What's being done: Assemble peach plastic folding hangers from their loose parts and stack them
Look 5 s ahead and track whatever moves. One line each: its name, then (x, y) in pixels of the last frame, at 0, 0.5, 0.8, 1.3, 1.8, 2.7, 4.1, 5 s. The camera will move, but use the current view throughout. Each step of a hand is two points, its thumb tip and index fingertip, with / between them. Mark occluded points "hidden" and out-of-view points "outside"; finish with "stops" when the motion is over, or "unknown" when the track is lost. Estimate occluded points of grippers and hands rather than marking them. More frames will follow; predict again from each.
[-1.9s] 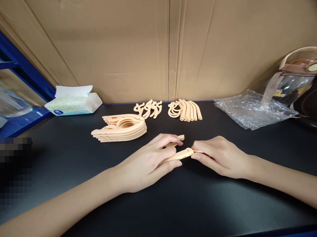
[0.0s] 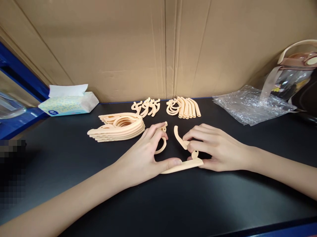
peach folding hanger: (173, 153) (172, 154) (170, 156) (168, 155) (168, 154) (172, 156) (190, 156) (190, 169)
left hand: (179, 161)/(170, 144) (182, 173)/(167, 136) (180, 180)/(168, 135) (180, 180)/(168, 137) (182, 177)/(170, 135) (181, 172)/(182, 144) (172, 157)/(180, 154) (185, 190)/(188, 148)
right hand: (190, 162)/(194, 157) (197, 167)/(193, 160) (199, 165)/(188, 161) (197, 163)/(186, 165) (192, 161)/(183, 159) (189, 160)/(185, 159) (191, 136)/(184, 133) (192, 144)/(188, 141)

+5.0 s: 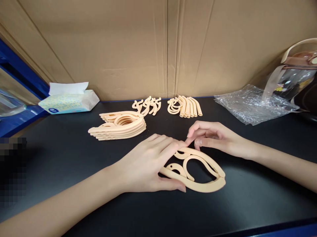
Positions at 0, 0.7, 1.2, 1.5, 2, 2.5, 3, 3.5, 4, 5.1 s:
peach folding hanger: (192, 169) (179, 142) (175, 144) (146, 110) (120, 118) (119, 119) (119, 119) (119, 119) (119, 118) (116, 119)
left hand: (187, 189)/(190, 147) (180, 162)/(174, 128) (174, 156)/(184, 131) (152, 128)/(151, 95) (124, 127)/(126, 108) (122, 126)/(126, 110) (121, 124)/(127, 109) (120, 126)/(123, 105) (120, 124)/(125, 107) (169, 153)/(177, 132)
right hand: (194, 143)/(190, 140) (196, 138)/(196, 146) (198, 139)/(192, 151) (198, 128)/(188, 142) (194, 132)/(188, 146) (193, 137)/(189, 149) (192, 139)/(188, 148) stops

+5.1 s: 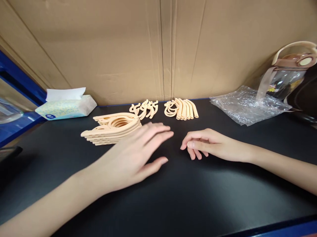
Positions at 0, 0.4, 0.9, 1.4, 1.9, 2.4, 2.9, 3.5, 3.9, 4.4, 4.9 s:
pair of curved peach hanger arms: hidden hidden hidden hidden (188, 105) (185, 93) (184, 131) (173, 138) (172, 133) stops
left hand: (164, 156)/(172, 135) (171, 165)/(179, 153) (171, 165)/(180, 153) (169, 166)/(179, 154) (169, 165)/(179, 153) (169, 166)/(178, 154) (169, 164)/(177, 156) (164, 152)/(175, 142) (163, 151)/(170, 137) (163, 151)/(168, 139) (166, 148)/(167, 133)
right hand: (187, 144)/(183, 151) (193, 129)/(191, 132) (189, 133)/(179, 119) (190, 109)/(191, 108) (177, 102)/(181, 100) (183, 93)/(185, 89) (182, 134)/(173, 130) (179, 141)/(168, 137) (184, 135)/(172, 130) stops

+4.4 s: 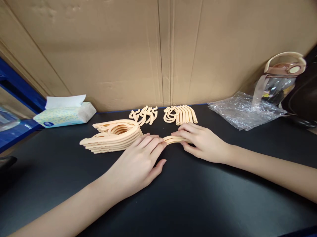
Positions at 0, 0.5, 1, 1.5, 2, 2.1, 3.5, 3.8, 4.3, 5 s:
peach hanger hook: hidden hidden hidden hidden hidden (189, 143) (169, 181) stops
left hand: (164, 158)/(169, 146) (167, 155)/(168, 139) (156, 109)/(147, 110) (176, 118)/(178, 113) (184, 119)/(183, 120) (183, 150)/(188, 152) (164, 187)/(179, 194) (163, 183)/(175, 187) (150, 117)/(147, 119) (151, 115)/(146, 114)

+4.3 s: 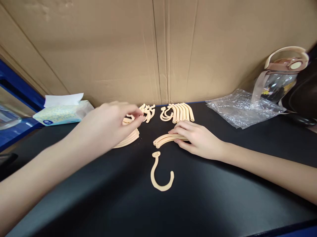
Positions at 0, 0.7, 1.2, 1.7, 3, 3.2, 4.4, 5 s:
pair of small peach hanger clips: hidden hidden (137, 111) (151, 96) (158, 160) (158, 154) (180, 150) (192, 153)
left hand: (144, 116)/(141, 118) (148, 113)/(143, 113) (146, 113)/(142, 111) (151, 94)/(144, 96) (157, 145)/(157, 157) (157, 146)/(155, 158) (164, 160)/(169, 150) (168, 171)/(182, 162)
right hand: (176, 140)/(170, 136) (177, 140)/(170, 136) (177, 140)/(171, 136) (177, 140)/(170, 136) (160, 193)/(159, 158) (166, 169)/(165, 156) (188, 152)/(189, 147) (198, 155)/(196, 152)

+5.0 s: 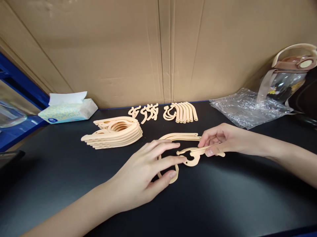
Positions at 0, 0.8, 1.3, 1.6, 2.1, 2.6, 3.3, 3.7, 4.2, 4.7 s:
peach hanger hook: (168, 172) (168, 172) (168, 172) (168, 172) (168, 172) (168, 172) (165, 167) stops
pair of small peach hanger clips: (197, 153) (194, 151) (192, 151) (190, 152) (190, 153) (191, 154) (194, 154) (193, 152) stops
left hand: (173, 171)/(187, 162) (179, 186)/(189, 156) (173, 195)/(187, 158) (166, 173)/(183, 158) (168, 170)/(182, 159) (166, 171)/(182, 158) (170, 174)/(163, 174) (166, 172)/(164, 173) (154, 148)/(141, 160) (158, 160)/(145, 166)
right hand: (204, 155)/(201, 152) (200, 146)/(196, 150) (201, 145)/(196, 150) (201, 144)/(196, 148) (203, 148)/(195, 154) (203, 150)/(198, 155) (206, 150)/(200, 154) (208, 145)/(201, 147) (211, 146)/(204, 146) (211, 145)/(203, 145)

